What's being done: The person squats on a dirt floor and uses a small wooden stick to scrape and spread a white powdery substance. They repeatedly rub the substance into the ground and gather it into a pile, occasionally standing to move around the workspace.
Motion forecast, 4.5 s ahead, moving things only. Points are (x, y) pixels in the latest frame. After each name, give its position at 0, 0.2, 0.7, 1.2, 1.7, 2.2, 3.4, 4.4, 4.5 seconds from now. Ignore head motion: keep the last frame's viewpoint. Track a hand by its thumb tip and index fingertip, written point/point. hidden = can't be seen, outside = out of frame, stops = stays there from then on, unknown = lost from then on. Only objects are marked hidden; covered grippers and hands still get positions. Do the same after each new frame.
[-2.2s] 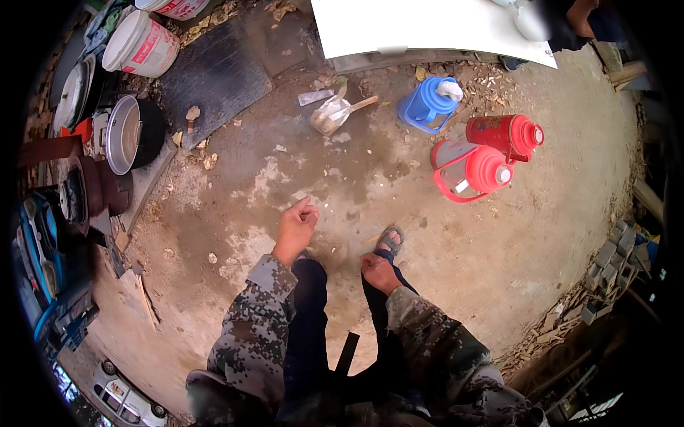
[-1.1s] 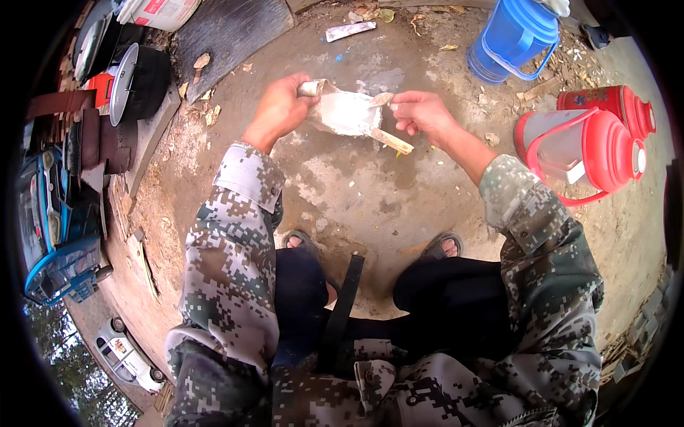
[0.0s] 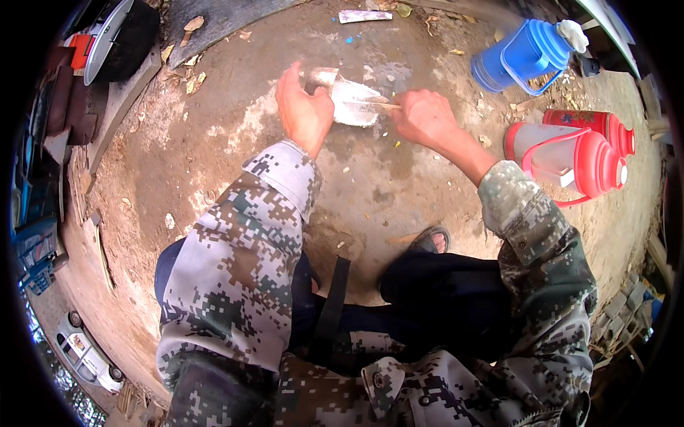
long flat wooden stick: (385, 105) (387, 82) (392, 100) (410, 81) (405, 100) (400, 118) (395, 133) (395, 119) (398, 113)
short wooden stick: (375, 100) (375, 100) (381, 102) (375, 111) (368, 121) (361, 131) (363, 141) (356, 135) (354, 135)
left hand: (314, 87)/(300, 68) (379, 130)/(368, 123) (402, 107)/(410, 104) (409, 84)/(425, 82) (388, 134)/(399, 129) (381, 136)/(383, 144) (388, 143)/(394, 151) (390, 139)/(398, 143) (387, 139)/(395, 144)
right hand: (403, 112)/(409, 112) (423, 86)/(418, 83) (441, 119)/(428, 104) (429, 113)/(434, 108) (406, 151)/(413, 143) (429, 137)/(413, 116) (420, 157)/(405, 137) (408, 136)/(409, 128) (411, 129)/(409, 122)

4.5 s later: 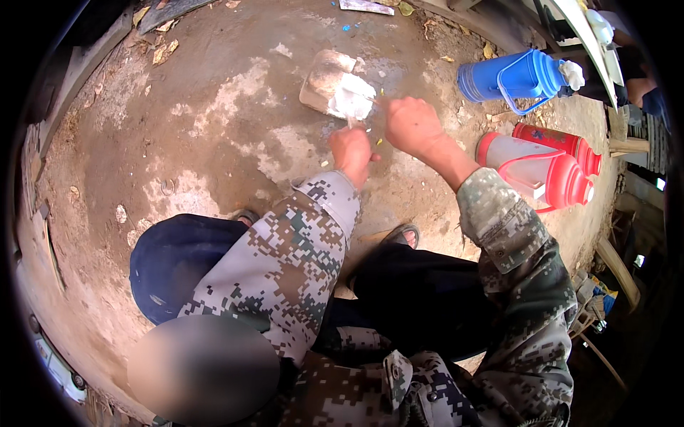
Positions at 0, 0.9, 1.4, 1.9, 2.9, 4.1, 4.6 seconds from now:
long flat wooden stick: (381, 104) (392, 126) (388, 122) (386, 115) (381, 123) (356, 102) (371, 106)
short wooden stick: (352, 122) (347, 121) (348, 123) (340, 121) (353, 127) (313, 123) (339, 121)
left hand: (364, 128)/(371, 134) (354, 126)/(355, 136) (357, 124)/(359, 133) (346, 127)/(342, 137) (347, 121)/(357, 128) (314, 124)/(321, 138) (343, 121)/(341, 133)
right hand: (395, 121)/(392, 114) (417, 146)/(410, 129) (416, 151)/(398, 125) (416, 141)/(397, 113) (415, 151)/(395, 121) (375, 115)/(362, 103) (391, 126)/(380, 111)

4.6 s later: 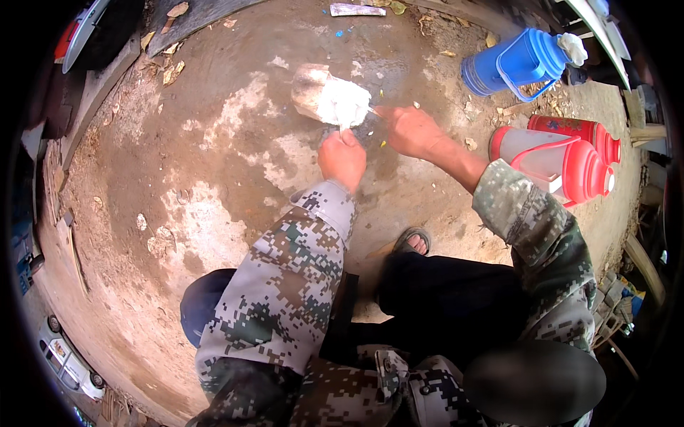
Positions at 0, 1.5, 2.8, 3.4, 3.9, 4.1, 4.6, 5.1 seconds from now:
long flat wooden stick: (374, 111) (367, 105) (369, 115) (361, 122) (365, 119) (363, 105) (354, 105) (361, 103)
short wooden stick: (344, 128) (334, 119) (330, 120) (325, 118) (327, 116) (326, 115) (325, 116) (329, 119)
left hand: (348, 129)/(347, 140) (335, 116)/(340, 130) (336, 118)/(345, 129) (330, 115)/(343, 131) (327, 116)/(342, 131) (328, 113)/(343, 129) (328, 115)/(343, 129) (333, 116)/(345, 132)
right hand: (396, 130)/(384, 115) (379, 122)/(374, 111) (403, 133)/(385, 116) (388, 139)/(380, 128) (394, 141)/(381, 127) (380, 122)/(378, 115) (373, 122)/(362, 108) (379, 118)/(373, 108)

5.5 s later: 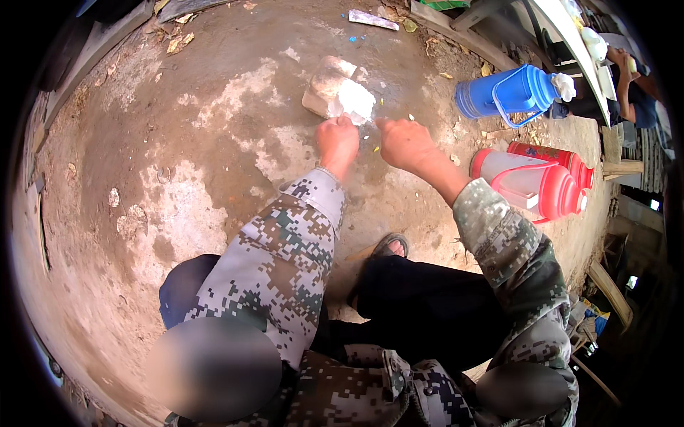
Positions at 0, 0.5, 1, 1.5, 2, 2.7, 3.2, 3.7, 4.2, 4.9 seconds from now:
cut plastic jug of white paste: (338, 92) (338, 92) (338, 92) (338, 92) (338, 92) (357, 111) (375, 116) stops
short wooden stick: (340, 115) (337, 118) (335, 119) (342, 117) (337, 121) (315, 117) (304, 120) (318, 132) (331, 137) (341, 147)
left hand: (348, 115)/(357, 131) (336, 118)/(346, 133) (336, 119)/(342, 132) (339, 116)/(345, 128) (322, 103)/(294, 89) (318, 73)/(325, 54) (297, 102)/(284, 101) (313, 123)/(323, 131) (331, 134)/(334, 135) (338, 144)/(340, 148)
right hand: (395, 140)/(391, 132) (414, 147)/(399, 130) (404, 144)/(392, 126) (388, 137)/(386, 128) (387, 141)/(383, 132) (382, 154)/(380, 144) (368, 150)/(366, 141) (368, 151)/(367, 144) (373, 145)/(373, 137) (397, 157)/(395, 147)

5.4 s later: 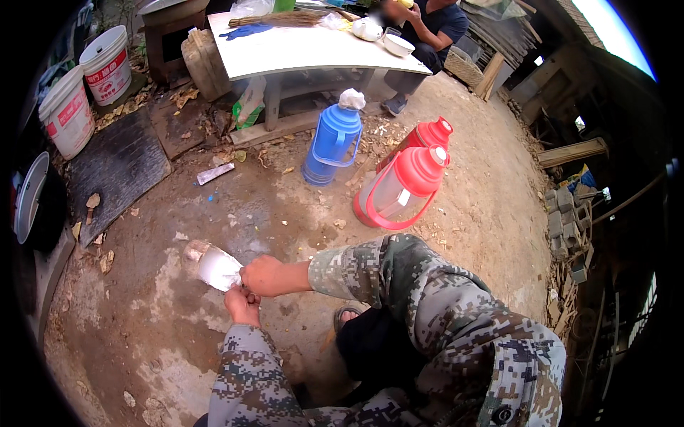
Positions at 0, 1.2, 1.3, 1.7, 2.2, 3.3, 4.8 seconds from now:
left hand: (234, 285)/(240, 286) (241, 282)/(244, 284) (242, 283)/(245, 285) (242, 278)/(246, 280) (243, 276)/(247, 277) stops

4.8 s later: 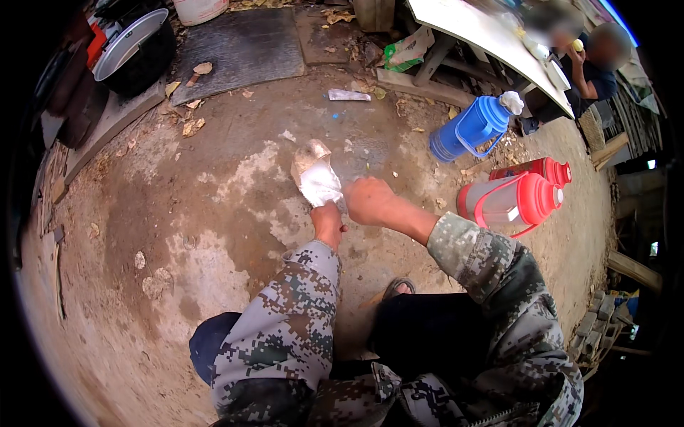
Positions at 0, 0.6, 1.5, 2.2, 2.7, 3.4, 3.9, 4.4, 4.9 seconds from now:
right hand: (355, 207)/(355, 200) (359, 198)/(355, 193) (360, 205)/(359, 199) (348, 222)/(352, 213) (344, 217)/(343, 209) (344, 227)/(350, 214) (344, 225)/(345, 212) (347, 207)/(349, 200) (358, 201)/(354, 194)

